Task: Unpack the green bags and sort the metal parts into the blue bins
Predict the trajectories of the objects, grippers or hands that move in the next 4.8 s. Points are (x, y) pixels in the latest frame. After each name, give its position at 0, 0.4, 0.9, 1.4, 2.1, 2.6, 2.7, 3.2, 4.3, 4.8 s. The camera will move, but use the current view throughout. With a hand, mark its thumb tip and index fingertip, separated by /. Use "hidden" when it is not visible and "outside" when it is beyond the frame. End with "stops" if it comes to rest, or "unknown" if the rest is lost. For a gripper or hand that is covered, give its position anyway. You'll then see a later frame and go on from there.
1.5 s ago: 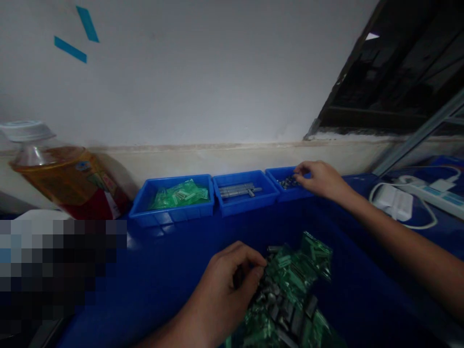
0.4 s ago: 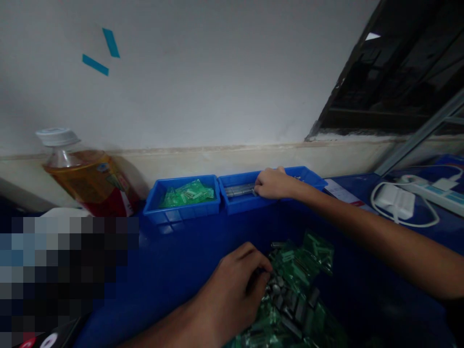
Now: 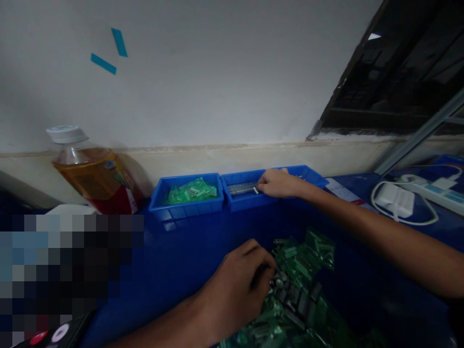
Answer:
small silver metal part: hidden hidden (274, 256) (270, 252) (274, 258) (289, 205) (299, 191) (301, 177) hidden hidden
small silver metal part: hidden hidden hidden hidden hidden hidden hidden hidden (262, 262) (280, 273)
left hand: (268, 272)/(278, 277) (244, 276)/(267, 272) (271, 258)/(269, 259) (271, 259)/(269, 254) (275, 257)/(269, 273) (267, 263)/(275, 264) (266, 267)/(279, 261) (263, 272)/(276, 265) (255, 263)/(264, 256) (284, 270)/(280, 269)
right hand: (261, 188)/(264, 197) (288, 188)/(277, 189) (297, 270)/(285, 259) (279, 257)/(274, 260) (283, 261)/(277, 263) (296, 210)/(295, 211) (304, 197)/(302, 197) (304, 176)/(303, 179) (308, 259)/(303, 257) (286, 282)/(284, 284)

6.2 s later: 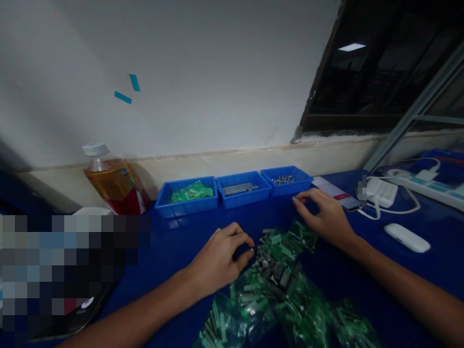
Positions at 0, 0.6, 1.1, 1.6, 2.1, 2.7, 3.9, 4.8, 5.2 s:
small silver metal part: (294, 197) (283, 177) hidden hidden hidden hidden hidden hidden hidden
small silver metal part: hidden hidden (250, 236) (254, 240) (252, 241) (282, 195) (294, 174) hidden hidden
left hand: (249, 251)/(254, 247) (250, 244)/(252, 249) (249, 236)/(246, 248) (250, 247)/(254, 238) (249, 238)/(248, 251) (257, 262)/(268, 259) (249, 260)/(259, 255) (250, 245)/(249, 247) (258, 249)/(255, 253)
right hand: (295, 203)/(296, 204) (281, 176)/(286, 177) (254, 245)/(253, 242) (259, 241)/(261, 247) (257, 247)/(255, 244) (285, 200)/(283, 198) (297, 175)/(294, 175) (258, 252)/(252, 246) (262, 248)/(257, 248)

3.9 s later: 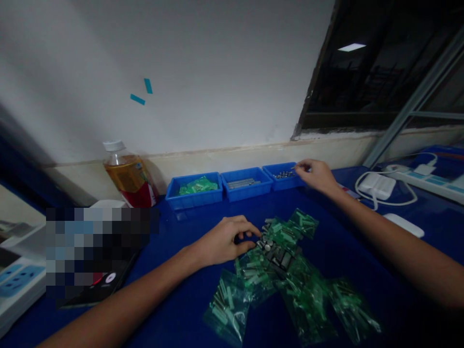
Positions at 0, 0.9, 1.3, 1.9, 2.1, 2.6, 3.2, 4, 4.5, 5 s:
small silver metal part: hidden (255, 226) (259, 231) (258, 232) (257, 231) (256, 224) (284, 169) hidden hidden hidden
left hand: (253, 244)/(261, 240) (253, 229)/(252, 232) (261, 232)/(258, 237) (257, 227)/(254, 245) (256, 226)/(255, 245) (257, 227)/(255, 229) (254, 237)/(264, 233) (259, 232)/(258, 232) (259, 226)/(256, 238) (258, 234)/(261, 228)
right hand: (297, 169)/(294, 170) (260, 235)/(255, 230) (264, 233)/(259, 233) (265, 232)/(261, 232) (265, 232)/(260, 232) (262, 230)/(259, 228) (284, 171)/(285, 172) (270, 224)/(266, 216) (262, 232)/(260, 230) (266, 227)/(264, 230)

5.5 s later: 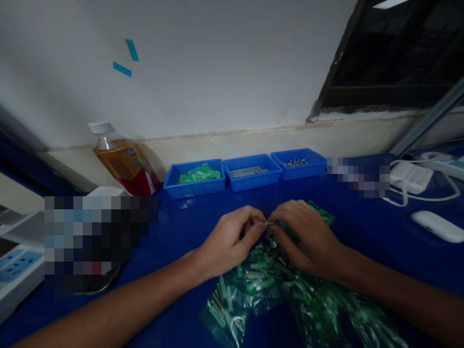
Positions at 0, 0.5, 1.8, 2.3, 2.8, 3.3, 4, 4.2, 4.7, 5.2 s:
small silver metal part: (268, 223) (266, 223) (289, 164) hidden hidden hidden hidden hidden hidden hidden
small silver metal part: hidden hidden (264, 227) (267, 231) (266, 228) (268, 227) (298, 155) (291, 162) hidden hidden
left hand: (264, 226)/(265, 223) (262, 226)/(264, 224) (260, 230)/(262, 230) (264, 236)/(263, 235) (262, 233)/(266, 225) (263, 230)/(264, 234) (268, 242)/(268, 240) (264, 242)/(266, 239) (258, 216)/(257, 223) (258, 221)/(262, 215)
right hand: (273, 226)/(271, 227) (272, 229)/(268, 222) (288, 162)/(295, 165) (273, 236)/(270, 236) (272, 229)/(273, 234) (273, 232)/(268, 227) (298, 156)/(299, 159) (291, 161)/(297, 163) (269, 212)/(266, 201) (271, 223)/(275, 227)

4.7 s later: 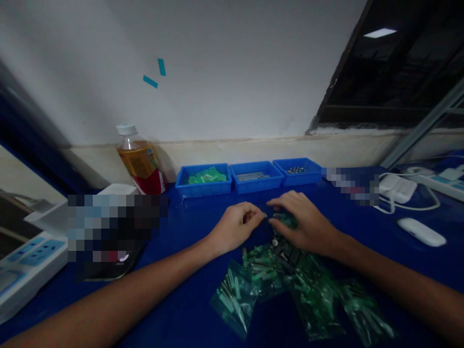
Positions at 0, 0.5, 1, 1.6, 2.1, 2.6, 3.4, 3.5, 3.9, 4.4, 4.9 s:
small silver metal part: (265, 216) (270, 218) (271, 223) (274, 220) (270, 220) (284, 190) hidden hidden hidden hidden hidden
green plastic bag of parts: (265, 271) (265, 271) (265, 271) (265, 271) (265, 271) (265, 271) (265, 285) (263, 300) (266, 307) (261, 263) (266, 279)
left hand: (264, 215)/(262, 222) (264, 219)/(267, 215) (269, 230)/(270, 226) (268, 224)/(271, 222) (265, 222)/(268, 223) (271, 229)/(269, 232) (270, 237)/(269, 240) (266, 234)/(266, 237) (269, 238)/(271, 239) (266, 228)/(265, 229) (266, 215)/(269, 223)
right hand: (274, 212)/(271, 202) (276, 221)/(279, 226) (276, 225)/(280, 233) (277, 224)/(277, 224) (273, 226)/(274, 223) (287, 193)/(288, 194) (299, 181)/(300, 186) (301, 198)/(300, 201) (278, 289)/(274, 286) (265, 297)/(260, 285) (281, 220)/(274, 218)

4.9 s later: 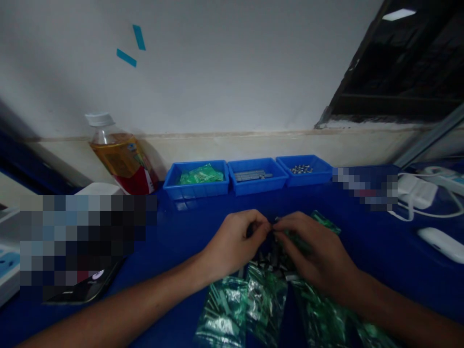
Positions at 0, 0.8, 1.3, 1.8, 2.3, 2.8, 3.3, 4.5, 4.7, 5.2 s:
short gray tube with metal insert: (241, 267) (241, 267) hidden hidden hidden hidden hidden (257, 245) (248, 231) (251, 244)
left hand: (267, 226)/(269, 234) (261, 237)/(261, 237) (281, 239)/(276, 234) (272, 245)/(280, 234) (274, 237)/(275, 239) (282, 249)/(282, 242) (291, 234)/(286, 245) (250, 244)/(254, 243) (243, 229)/(244, 230) (244, 239)/(242, 239)
right hand: (284, 234)/(276, 232) (306, 229)/(299, 230) (284, 246)/(280, 242) (285, 241)/(284, 244) (287, 241)/(283, 243) (286, 236)/(286, 253) (292, 241)/(287, 236) (286, 165)/(289, 163) (277, 178)/(274, 174) (258, 247)/(252, 249)

